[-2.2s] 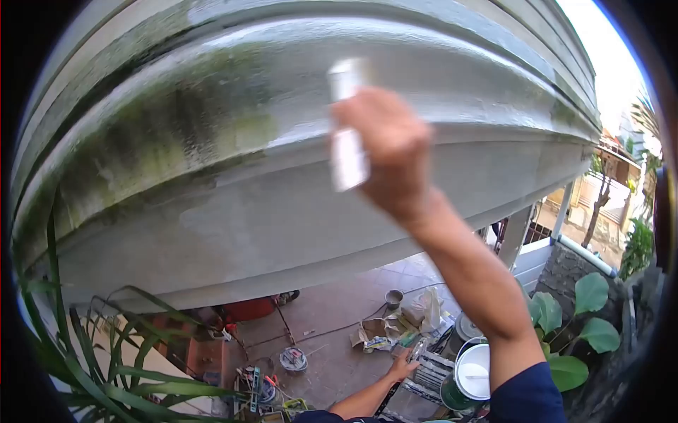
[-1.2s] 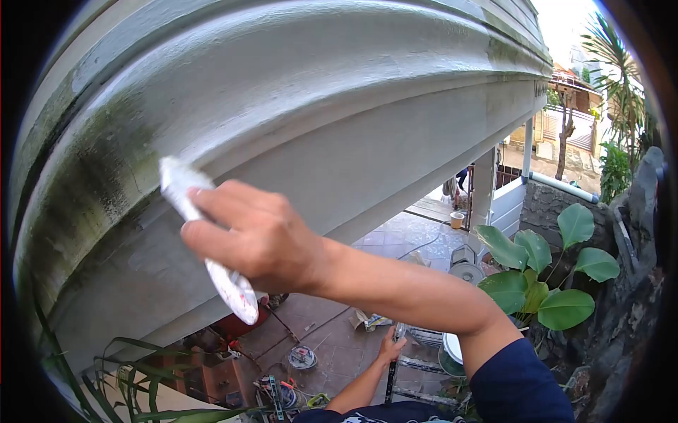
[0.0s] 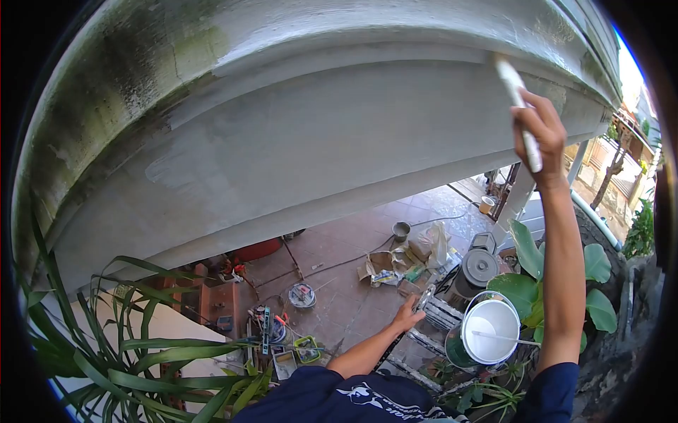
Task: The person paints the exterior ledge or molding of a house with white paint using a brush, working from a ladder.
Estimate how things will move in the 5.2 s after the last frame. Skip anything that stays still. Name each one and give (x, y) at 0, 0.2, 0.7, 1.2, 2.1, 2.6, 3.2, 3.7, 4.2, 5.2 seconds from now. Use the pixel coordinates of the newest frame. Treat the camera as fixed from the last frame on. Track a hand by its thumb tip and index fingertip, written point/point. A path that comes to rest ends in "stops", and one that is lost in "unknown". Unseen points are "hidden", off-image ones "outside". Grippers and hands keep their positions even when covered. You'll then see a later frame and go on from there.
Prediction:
white paintbrush: (518, 106) (490, 109) (435, 99) (496, 88) (597, 127) (560, 104) (229, 163) (531, 98) (350, 250) (500, 302)
right hand: (518, 115)/(517, 109) (488, 126)/(487, 118) (434, 120)/(436, 110) (485, 84)/(494, 83) (591, 103)/(595, 104) (564, 97)/(563, 96) (239, 198)/(242, 179) (528, 95)/(532, 93) (359, 261)/(352, 261) (513, 311)/(513, 299)

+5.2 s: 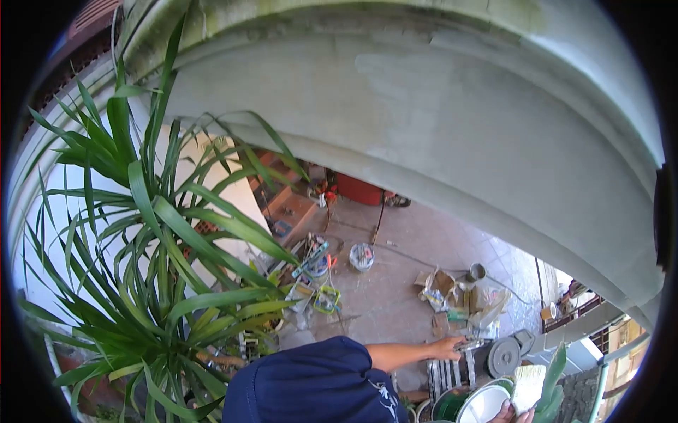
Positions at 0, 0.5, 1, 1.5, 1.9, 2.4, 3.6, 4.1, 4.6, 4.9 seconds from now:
white paintbrush: (524, 400) (528, 388) (532, 378) (534, 367) (533, 356) (536, 361) (540, 364) (537, 367) (534, 370) (531, 372)

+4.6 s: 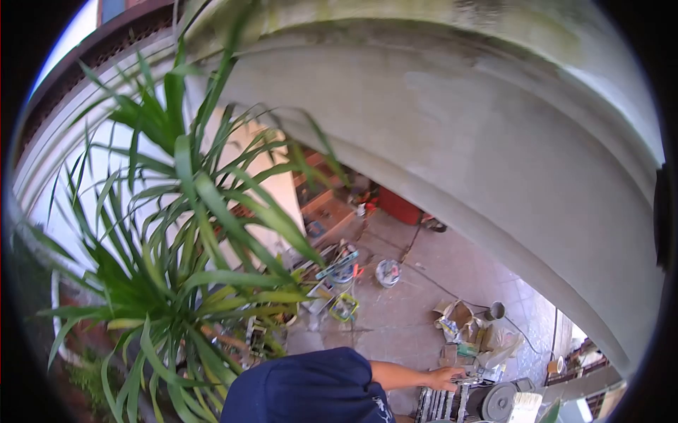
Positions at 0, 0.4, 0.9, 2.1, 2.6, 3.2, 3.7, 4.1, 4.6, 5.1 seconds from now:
white paintbrush: (521, 419) (517, 420) outside outside outside outside outside outside outside (609, 346)

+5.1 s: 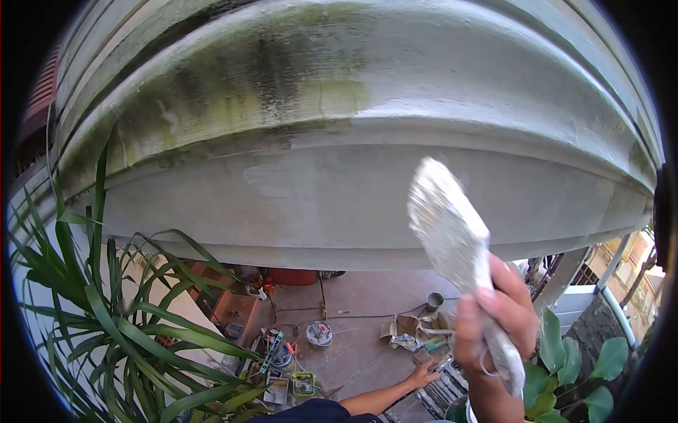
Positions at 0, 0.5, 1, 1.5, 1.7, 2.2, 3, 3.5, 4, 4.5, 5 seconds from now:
white paintbrush: (472, 273) (359, 78) (341, 66) (402, 28) (542, 70) (196, 12) (175, 43) outside (316, 74) (266, 133) (432, 137)
right hand: (466, 302)/(484, 291) (355, 83)/(356, 66) (334, 71)/(330, 59) (393, 24)/(394, 17) (520, 58)/(523, 49) (195, 29)/(194, 28) (202, 22)/(168, 38) outside (305, 80)/(309, 72) (260, 141)/(273, 140) (430, 137)/(436, 131)

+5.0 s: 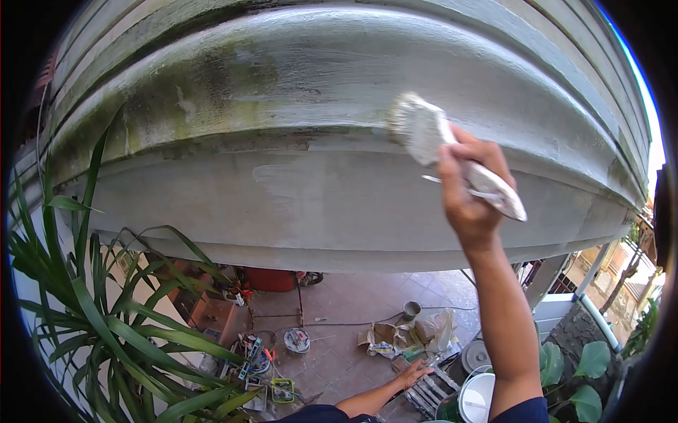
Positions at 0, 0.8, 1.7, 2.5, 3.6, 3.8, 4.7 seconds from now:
white paintbrush: (449, 151) (248, 81) (222, 96) (220, 192) (189, 176) (322, 143) (335, 148)
right hand: (448, 151)/(453, 147) (239, 100)/(243, 88) (224, 102)/(227, 98) (234, 198)/(238, 192) (195, 177)/(199, 173) (307, 145)/(317, 140) (318, 153)/(325, 142)

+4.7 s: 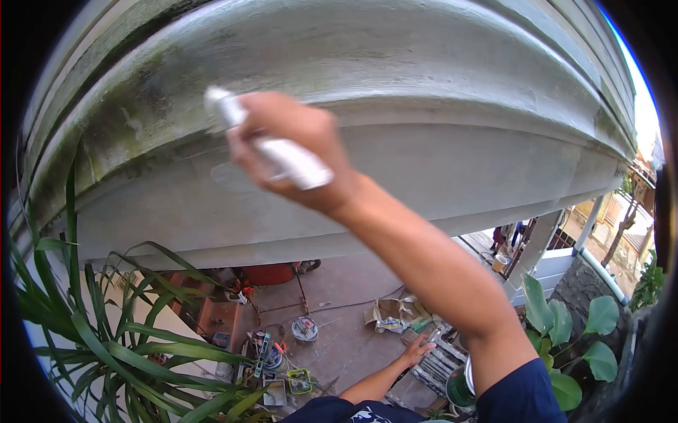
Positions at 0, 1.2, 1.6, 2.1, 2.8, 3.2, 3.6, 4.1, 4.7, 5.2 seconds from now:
white paintbrush: (260, 135) (530, 148) (498, 144) (493, 298) (485, 369) (490, 368) (498, 364) (541, 290) (553, 160) (346, 171)
right hand: (244, 144)/(246, 131) (528, 145)/(532, 140) (489, 144)/(496, 136) (484, 308)/(488, 298) (479, 370)/(484, 368) (487, 365)/(489, 365) (499, 358)/(500, 359) (540, 301)/(546, 292) (552, 153)/(555, 147) (354, 178)/(358, 150)

